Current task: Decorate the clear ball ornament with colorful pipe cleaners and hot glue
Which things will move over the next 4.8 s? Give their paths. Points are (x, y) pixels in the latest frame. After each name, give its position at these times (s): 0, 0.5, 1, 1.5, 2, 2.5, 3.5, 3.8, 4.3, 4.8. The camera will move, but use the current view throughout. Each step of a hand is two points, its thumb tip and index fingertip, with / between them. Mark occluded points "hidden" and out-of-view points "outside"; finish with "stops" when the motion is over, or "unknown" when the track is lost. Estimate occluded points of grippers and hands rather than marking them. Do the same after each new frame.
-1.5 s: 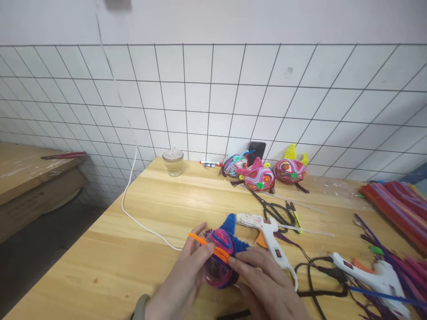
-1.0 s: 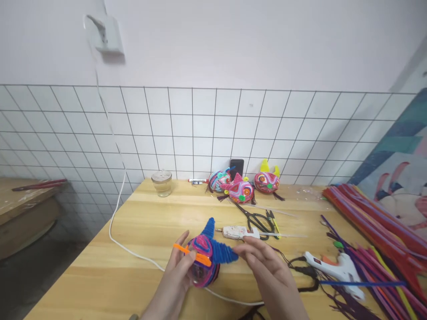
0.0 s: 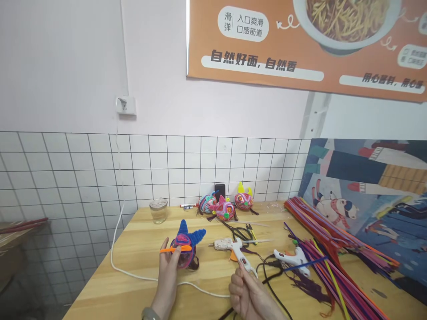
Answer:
clear ball ornament with blue pipe cleaner ears: (185, 248) (190, 253) (187, 252) (190, 252) (195, 253) stops
orange pipe cleaner: (177, 249) (182, 254) (179, 256) (183, 260) (189, 262) stops
left hand: (179, 243)/(169, 236) (183, 244)/(174, 242) (179, 243)/(171, 242) (182, 248)/(174, 246) (190, 249)/(180, 243) (194, 250)/(181, 246) (190, 248)/(179, 246) (190, 248)/(179, 246) (191, 248)/(177, 245) (193, 250)/(179, 245)
right hand: (241, 265)/(239, 277) (222, 256)/(224, 264) (219, 237)/(216, 252) (202, 253)/(198, 250) (203, 256)/(199, 256) unknown

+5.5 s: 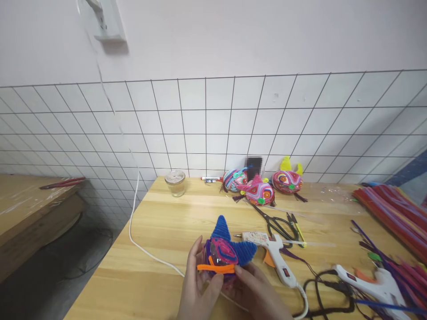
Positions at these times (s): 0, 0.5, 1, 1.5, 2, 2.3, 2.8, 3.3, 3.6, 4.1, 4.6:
clear ball ornament with blue pipe cleaner ears: (222, 257) (221, 258) (222, 258) (222, 257) (219, 255) (213, 252) (213, 254) (222, 259) (222, 259) (217, 255) (227, 259)
orange pipe cleaner: (217, 268) (216, 268) (217, 266) (220, 269) (217, 263) (212, 257) (212, 259) (223, 278) (223, 279) (218, 268) (228, 279)
left hand: (215, 267)/(200, 241) (211, 261)/(204, 240) (212, 260)/(208, 241) (212, 260)/(204, 237) (208, 256)/(200, 236) (202, 251)/(195, 235) (204, 253)/(196, 235) (217, 267)/(202, 242) (218, 268)/(203, 242) (210, 259)/(198, 239) (226, 273)/(208, 245)
right hand: (233, 265)/(227, 260) (231, 264)/(224, 256) (232, 263)/(226, 257) (233, 261)/(225, 252) (236, 256)/(229, 249) (238, 258)/(235, 264) (240, 257)/(239, 275) (237, 260)/(231, 250) (237, 261)/(231, 249) (239, 258)/(232, 251) (239, 260)/(228, 249)

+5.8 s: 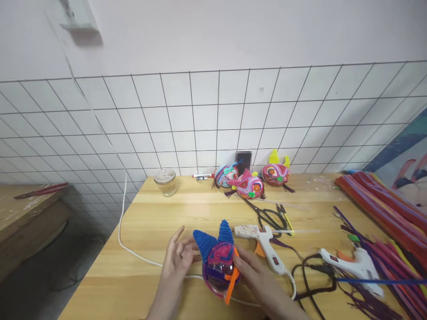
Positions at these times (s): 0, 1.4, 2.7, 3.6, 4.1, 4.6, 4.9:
clear ball ornament with blue pipe cleaner ears: (220, 265) (219, 282) (205, 268) (210, 268) (223, 264) stops
orange pipe cleaner: (233, 280) (231, 298) (218, 280) (217, 267) (230, 256) (232, 270) (231, 271)
left hand: (190, 244)/(185, 230) (188, 247)/(190, 227) (206, 264)/(204, 241) (199, 261)/(207, 241) (188, 265)/(204, 240) (186, 241)/(182, 246) (193, 247)/(193, 250)
right hand: (233, 255)/(221, 246) (225, 291)/(218, 247) (227, 282)/(225, 244) (225, 272)/(220, 252) (238, 254)/(236, 232) (232, 266)/(237, 232) (230, 268)/(235, 233)

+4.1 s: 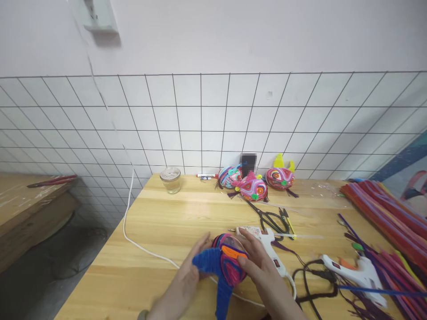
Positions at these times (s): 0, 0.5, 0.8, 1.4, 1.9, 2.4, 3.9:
clear ball ornament with blue pipe cleaner ears: (226, 260) (227, 264) (226, 263) (225, 264) (220, 274) (222, 274) (212, 262)
orange pipe cleaner: (233, 253) (235, 267) (233, 268) (233, 268) (227, 282) (228, 278) (223, 277)
left hand: (193, 259)/(207, 237) (190, 236)/(186, 241) (198, 242)/(197, 246) (192, 237)/(192, 253) (217, 289)/(215, 239) (209, 287)/(215, 239) (215, 273)/(208, 234)
right hand: (241, 251)/(239, 231) (235, 263)/(240, 231) (233, 264)/(238, 232) (234, 266)/(238, 232) (226, 279)/(229, 237) (228, 276)/(230, 236) (233, 298)/(225, 297)

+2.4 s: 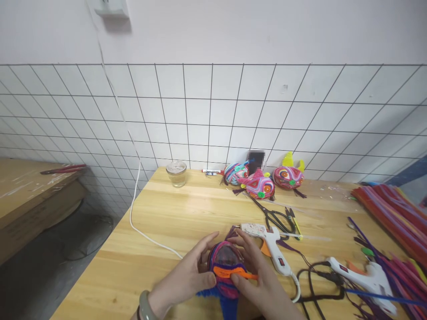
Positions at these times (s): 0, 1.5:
clear ball ornament with blue pipe cleaner ears: (227, 268) (217, 256)
left hand: (215, 280)/(221, 234) (221, 267)/(213, 229)
right hand: (232, 270)/(236, 232) (239, 293)/(232, 291)

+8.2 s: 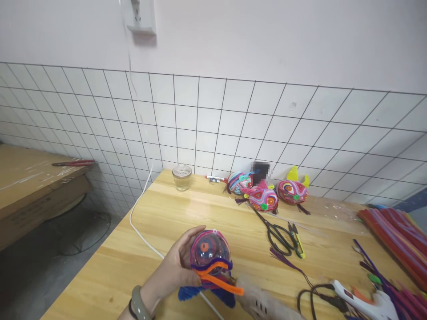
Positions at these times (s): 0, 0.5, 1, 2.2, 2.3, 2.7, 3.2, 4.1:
clear ball ornament with blue pipe cleaner ears: (210, 259) (207, 256) (212, 257) (218, 264) (218, 264) (216, 265) stops
orange pipe cleaner: (219, 279) (215, 267) (226, 267) (225, 269) (226, 269) (222, 270) stops
white glue gun with stained barrel: hidden (283, 266) (271, 271) (273, 266) stops
left hand: (202, 285)/(204, 229) (200, 275)/(202, 225) (210, 271)/(205, 227) (215, 279)/(212, 233) (214, 279)/(212, 234) (217, 278)/(214, 234) (220, 274)/(216, 237) (221, 270)/(219, 243)

